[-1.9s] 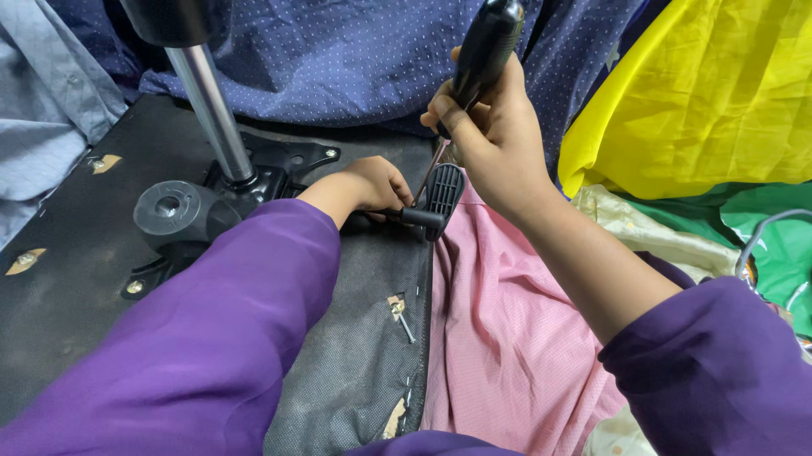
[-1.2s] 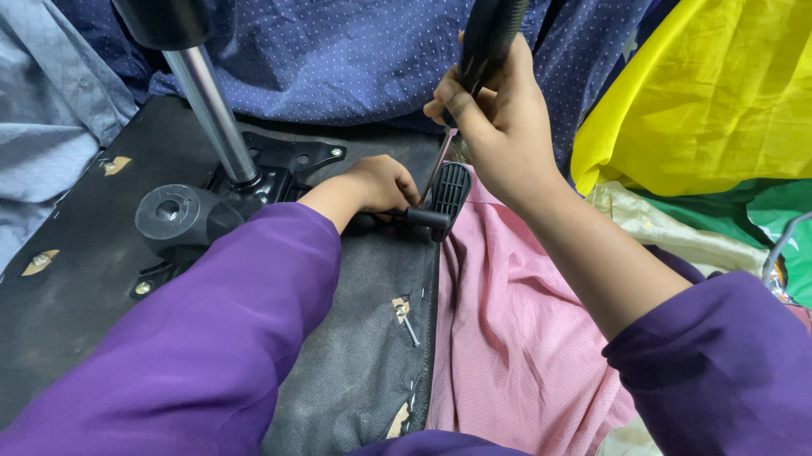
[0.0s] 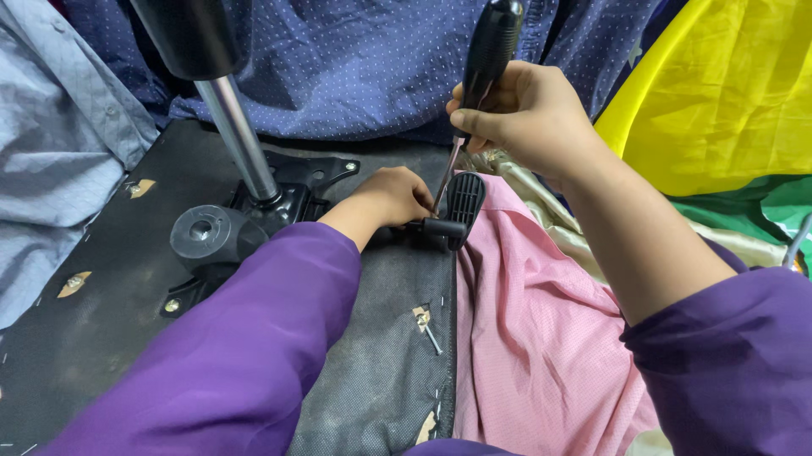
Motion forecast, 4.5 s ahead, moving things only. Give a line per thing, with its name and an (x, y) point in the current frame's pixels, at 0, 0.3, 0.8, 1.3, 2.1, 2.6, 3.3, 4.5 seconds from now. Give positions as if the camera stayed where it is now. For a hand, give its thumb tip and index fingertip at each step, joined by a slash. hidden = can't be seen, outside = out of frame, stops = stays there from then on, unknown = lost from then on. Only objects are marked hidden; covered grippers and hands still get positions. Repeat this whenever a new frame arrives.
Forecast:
black-handled screwdriver: (471, 106) (474, 101) (473, 103) (475, 98) (475, 103) (470, 100) (454, 108) (475, 118)
left hand: (430, 218)/(432, 211) (423, 220)/(434, 215) (428, 220)/(432, 217) (423, 220)/(429, 217) (432, 224)/(438, 217) (432, 216)/(434, 207) (429, 211)/(435, 211) (472, 147)/(466, 147)
right hand: (456, 118)/(458, 95) (456, 100)/(474, 82) (464, 101)/(464, 63) (466, 89)/(481, 43) (467, 89)/(490, 49) (455, 99)/(488, 54) (446, 120)/(458, 100) (425, 119)/(459, 112)

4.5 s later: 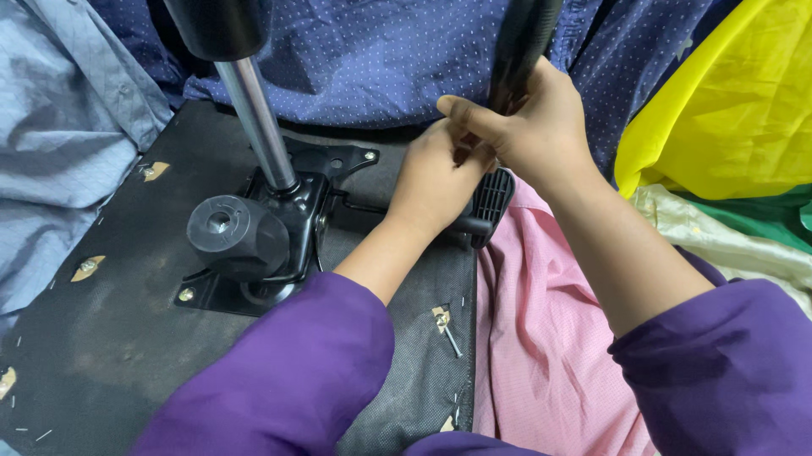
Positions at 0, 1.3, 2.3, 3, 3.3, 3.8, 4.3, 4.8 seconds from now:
black-handled screwdriver: (500, 108) (499, 100) (497, 99) (479, 106) (472, 102) (469, 106) (472, 100) (474, 97)
left hand: (495, 139)/(487, 138) (496, 137)/(464, 81) (479, 128)/(476, 80) (471, 135)/(463, 89) (458, 123)/(442, 87) (466, 133)/(453, 88) (464, 146)/(460, 83) (467, 125)/(461, 88)
right hand: (446, 108)/(482, 100) (460, 107)/(498, 77) (476, 118)/(490, 86) (455, 116)/(491, 76) (473, 109)/(469, 92) (449, 123)/(481, 88) (464, 108)/(471, 78) (469, 96)/(474, 66)

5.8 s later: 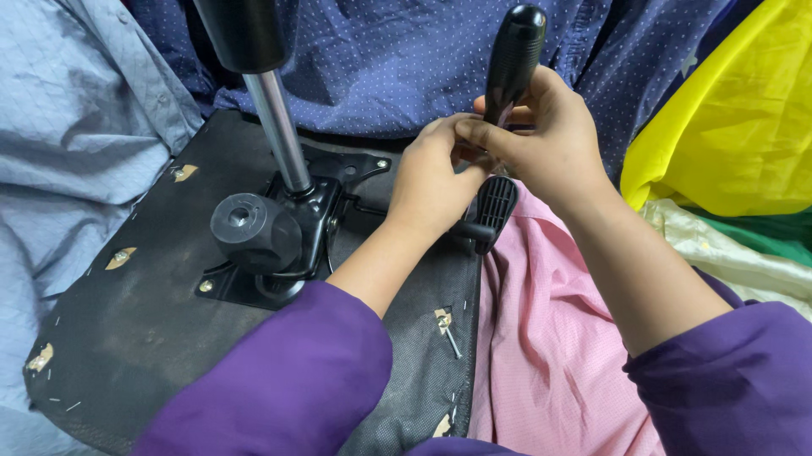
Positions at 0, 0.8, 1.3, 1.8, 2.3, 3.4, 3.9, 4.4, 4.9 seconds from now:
black-handled screwdriver: (495, 122) (513, 125) (496, 134) (514, 91) (428, 190) (395, 198) (385, 243) stops
black office chair seat with gas lift and lever: (293, 262) (296, 272) (299, 272) (296, 273) (303, 265) (290, 269) (290, 269) (289, 280) (284, 279)
left hand: (492, 159)/(478, 123) (486, 267)/(452, 244) (468, 271)/(456, 235) (456, 278)/(456, 226) (401, 265)/(416, 218) (346, 179)/(347, 115) (346, 194)/(345, 123) (356, 239)/(361, 167) (293, 215)/(276, 142)
right hand: (464, 128)/(494, 90) (476, 131)/(499, 121) (473, 145)/(497, 132) (526, 35)/(508, 25) (402, 168)/(428, 119) (378, 221)/(378, 175) (367, 236)/(375, 180) (370, 255)/(378, 197) (371, 265)/(362, 197)

